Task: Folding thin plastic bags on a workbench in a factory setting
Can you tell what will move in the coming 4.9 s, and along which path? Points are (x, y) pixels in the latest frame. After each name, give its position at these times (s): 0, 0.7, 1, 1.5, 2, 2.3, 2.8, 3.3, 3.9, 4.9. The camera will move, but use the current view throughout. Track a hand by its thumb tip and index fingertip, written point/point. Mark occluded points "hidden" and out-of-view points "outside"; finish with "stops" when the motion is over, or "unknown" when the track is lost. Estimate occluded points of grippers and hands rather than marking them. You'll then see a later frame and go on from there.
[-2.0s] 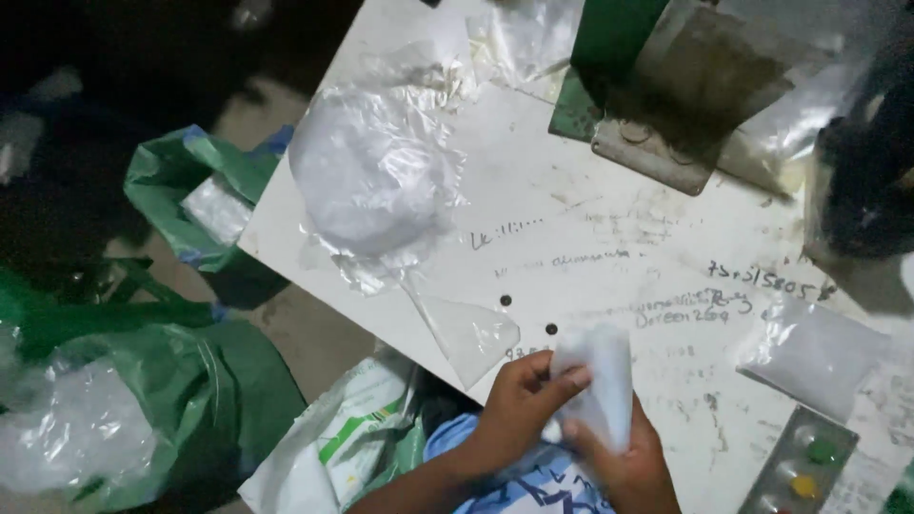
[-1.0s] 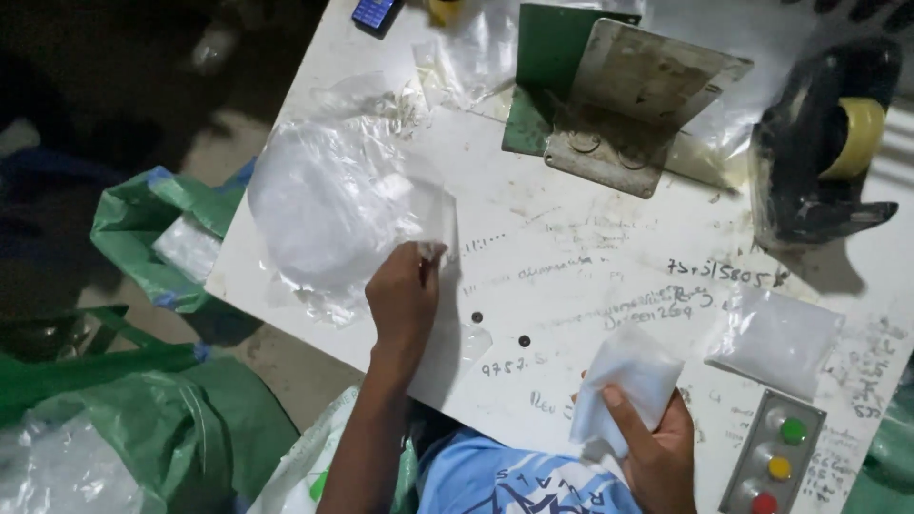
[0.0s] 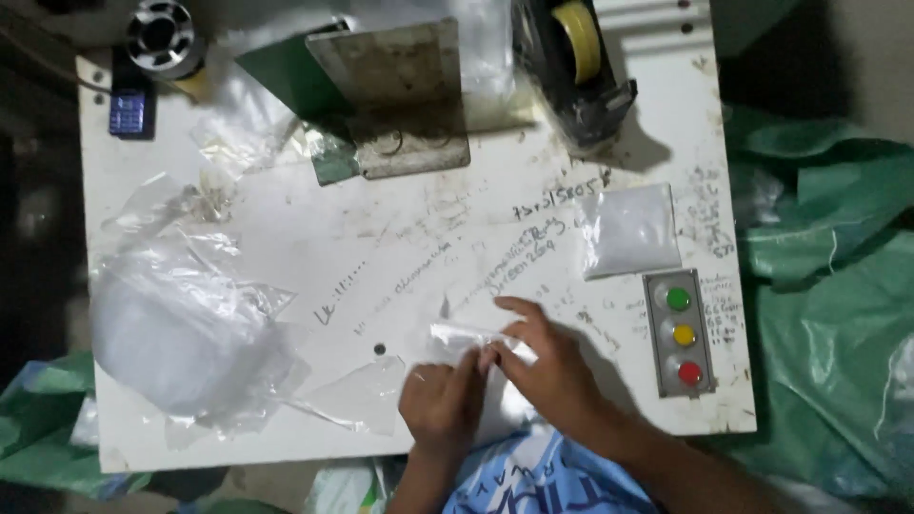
stack of translucent plastic bags: (497, 383) (481, 328) (487, 350) (500, 385) (492, 393) (492, 390) (451, 346) (455, 337) (546, 325) hidden
clear plastic wrapper bag: (471, 350) (495, 302) (484, 314) (499, 371) (491, 382) (491, 385) (451, 346) (455, 337) (546, 325) hidden
single clear plastic bag: (350, 395) (350, 395) (350, 395) (350, 395) (350, 395) (350, 395) (350, 395) (350, 395) (350, 395) (344, 415)
left hand: (491, 353)/(474, 351) (503, 350)/(499, 311) (483, 317)/(467, 291) (494, 365)/(480, 350) (475, 365)/(470, 353) (468, 357)/(459, 354) (444, 380)/(434, 387) (465, 364)/(461, 372) (522, 338)/(518, 338) (288, 392)/(284, 391)
right hand: (495, 347)/(497, 303) (524, 316)/(519, 320) (502, 312)/(500, 309) (510, 380)/(514, 300) (508, 387)/(500, 319) (499, 361)/(491, 346) (625, 97)/(635, 100) (639, 129)/(640, 144) (540, 321)/(567, 306) (582, 262)/(563, 225)

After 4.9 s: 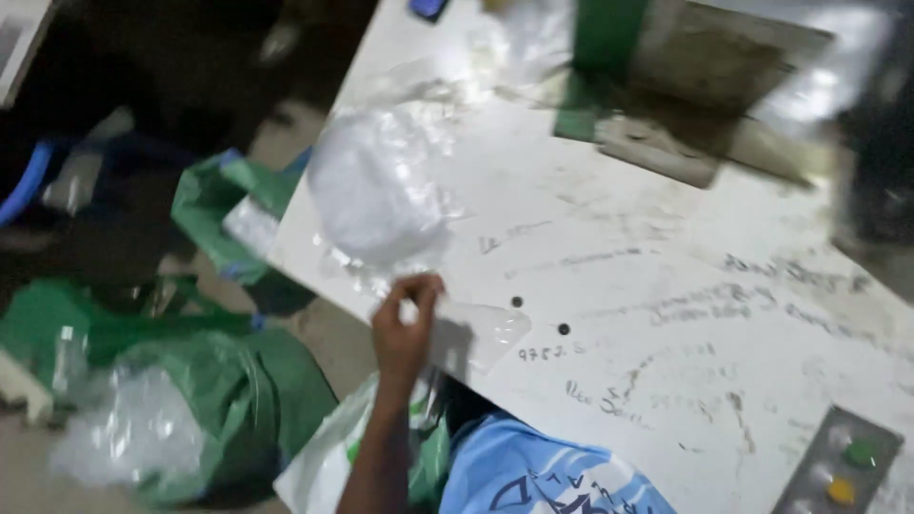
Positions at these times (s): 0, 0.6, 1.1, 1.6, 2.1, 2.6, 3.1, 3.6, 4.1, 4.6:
single clear plastic bag: (468, 331) (391, 201) hidden hidden hidden hidden hidden hidden hidden hidden
stack of translucent plastic bags: hidden hidden hidden hidden (803, 85) (803, 85) (824, 41) (846, 280) (700, 418) (589, 428)
stack of translucent plastic bags: hidden hidden hidden hidden (538, 20) (538, 20) outside (558, 220) (601, 263) (597, 258)
left hand: (439, 285)/(435, 282) (412, 218)/(390, 175) (483, 408)/(489, 368) (316, 396)/(305, 380) (216, 348)/(219, 334) outside/(527, 49) outside (554, 199)/(577, 169) (582, 314)/(556, 243) (570, 423)/(531, 440)
right hand: (787, 348)/(788, 302) (436, 476)/(436, 478) (531, 341)/(528, 341) (492, 369)/(489, 360) (650, 302)/(659, 273) (871, 105)/(839, 108) (800, 40)/(830, 43) (909, 347)/(892, 283) (705, 447)/(709, 435) (581, 480)/(589, 419)

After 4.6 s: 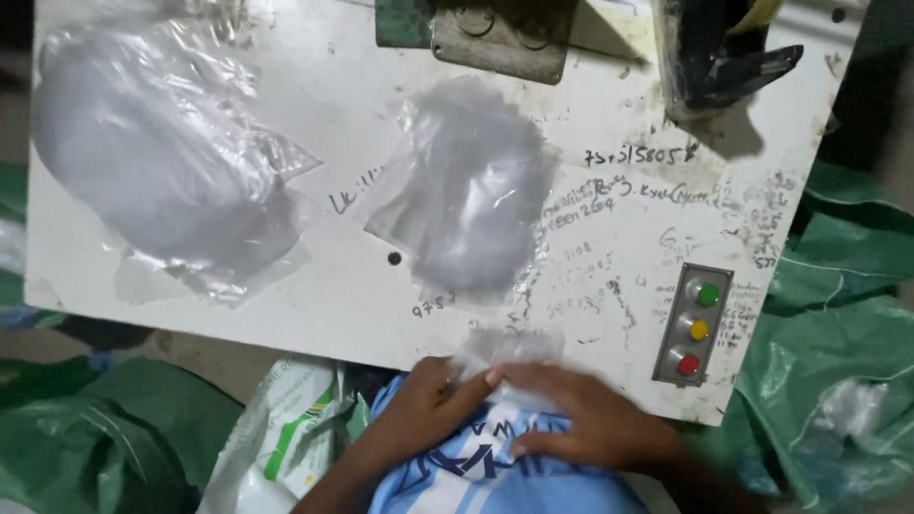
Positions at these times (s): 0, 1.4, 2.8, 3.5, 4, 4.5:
stack of translucent plastic bags: (510, 364) (508, 321) (558, 314) (519, 344) (548, 305) (548, 285)
clear plastic wrapper bag: hidden hidden (255, 199) (378, 246) (460, 279) (552, 259)
left hand: (491, 372)/(458, 404) (506, 339)/(517, 312) (257, 233)/(254, 229) (353, 248)/(363, 247) (431, 280)/(419, 266) (502, 252)/(513, 253)
right hand: (518, 427)/(508, 356) (504, 350)/(503, 321) (555, 306)/(550, 283) (532, 340)/(524, 289) (563, 291)/(561, 275) (593, 291)/(613, 285)

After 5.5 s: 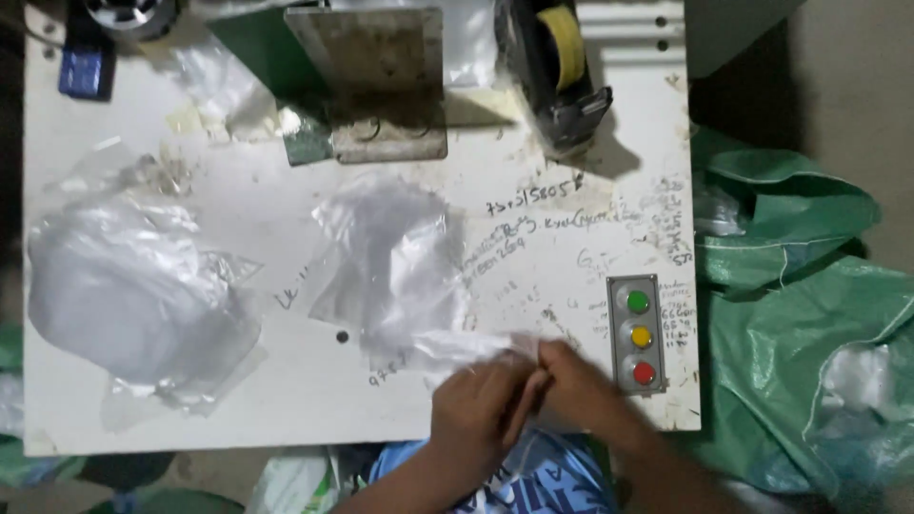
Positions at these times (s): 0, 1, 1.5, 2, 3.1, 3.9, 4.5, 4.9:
stack of translucent plastic bags: (507, 374) (521, 365) (519, 362) (526, 391) (495, 301) (562, 315) (602, 251) (602, 251)
stack of translucent plastic bags: (393, 271) (393, 271) (393, 271) (393, 271) (393, 271) (393, 271) (391, 263) (440, 316)
clear plastic wrapper bag: (478, 354) (514, 348) (518, 333) (523, 376) (492, 300) (557, 313) hidden hidden
left hand: (534, 374)/(527, 357) (493, 347)/(500, 333) (494, 341)/(505, 327) (512, 350)/(504, 344) (499, 326)/(496, 329) (545, 328)/(545, 322) (370, 264)/(312, 251) (415, 369)/(383, 329)
right hand: (519, 363)/(528, 351) (520, 390)/(542, 326) (519, 406)/(517, 370) (534, 357)/(543, 354) (598, 90)/(615, 125) (559, 306)/(570, 315) (471, 299)/(493, 263) (468, 372)/(498, 272)

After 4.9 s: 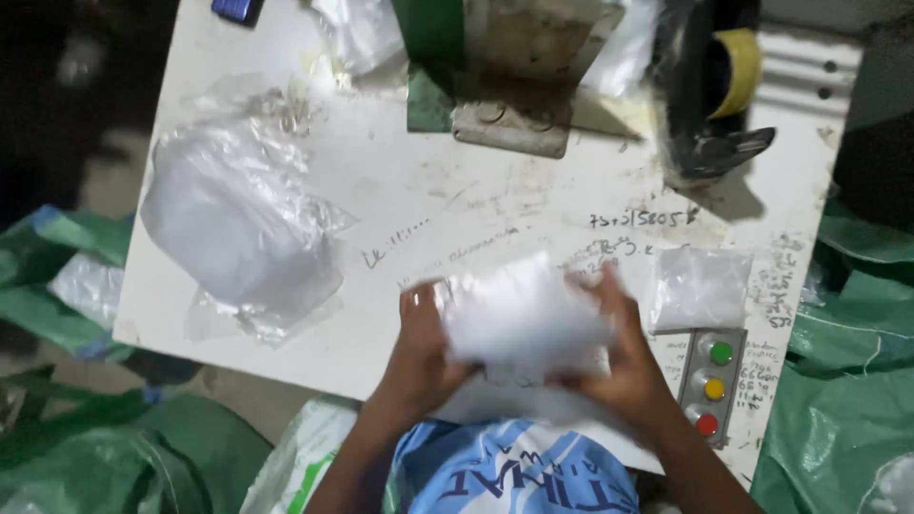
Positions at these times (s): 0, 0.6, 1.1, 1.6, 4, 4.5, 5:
stack of translucent plastic bags: (521, 317) (552, 346) (548, 331) (504, 349) (510, 333) (518, 386) (518, 385)
clear plastic wrapper bag: hidden hidden (241, 268) (291, 264) (519, 316) (526, 362) (522, 361)
left hand: (492, 363)/(471, 317) (507, 385)/(472, 341) (248, 264)/(238, 268) (315, 283)/(303, 286) (496, 329)/(495, 321) (500, 353)/(497, 346) (514, 366)/(501, 334)
right hand: (547, 381)/(602, 291) (538, 383)/(537, 372) (526, 370)/(529, 331) (508, 367)/(513, 357) (540, 373)/(565, 320) (536, 355)/(534, 318) (527, 371)/(531, 323)

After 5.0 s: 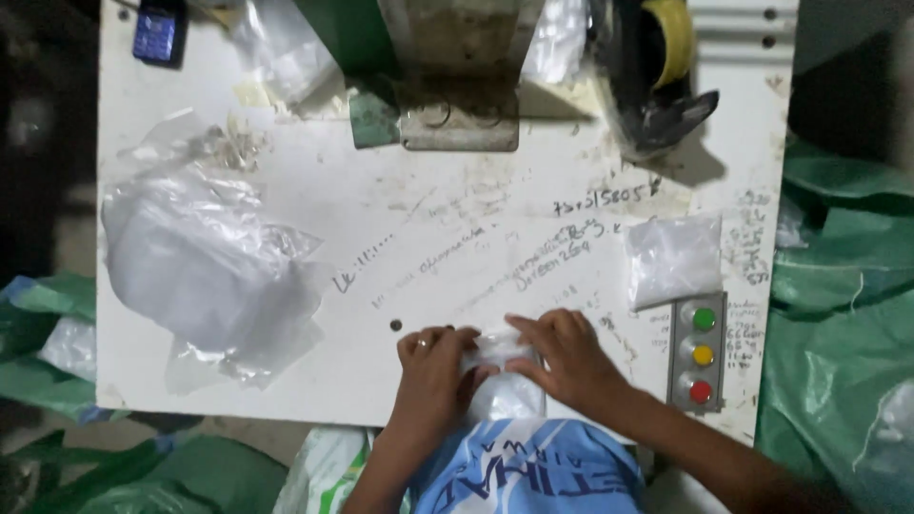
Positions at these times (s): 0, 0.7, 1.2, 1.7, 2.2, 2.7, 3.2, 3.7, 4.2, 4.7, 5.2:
stack of translucent plastic bags: (674, 260) (674, 260) (674, 260) (674, 260) (674, 260) (674, 260) (649, 276) (845, 198) hidden hidden hidden
stack of translucent plastic bags: (506, 383) (504, 378) (450, 333) (455, 327) (488, 320) (549, 354) (668, 263) (882, 194) hidden hidden hidden
clear plastic wrapper bag: (503, 360) (504, 372) (450, 333) (455, 327) (488, 320) (549, 354) hidden hidden hidden hidden hidden
left hand: (494, 368)/(478, 336) (482, 345)/(469, 348) (464, 374)/(452, 380) (472, 370)/(459, 376) (516, 364)/(506, 367) (513, 340)/(504, 336) (512, 342)/(506, 332) (499, 339)/(494, 329) (502, 334)/(501, 325) (499, 348)/(502, 342) (238, 92)/(240, 99)
right hand: (511, 368)/(508, 320) (504, 350)/(506, 325) (709, 50)/(687, 94) (686, 151)/(676, 160) (599, 311)/(579, 312) (540, 348)/(560, 351) (659, 281)/(665, 222) (876, 193)/(900, 192) (800, 248)/(793, 240) (481, 362)/(476, 364) (583, 107)/(583, 92)

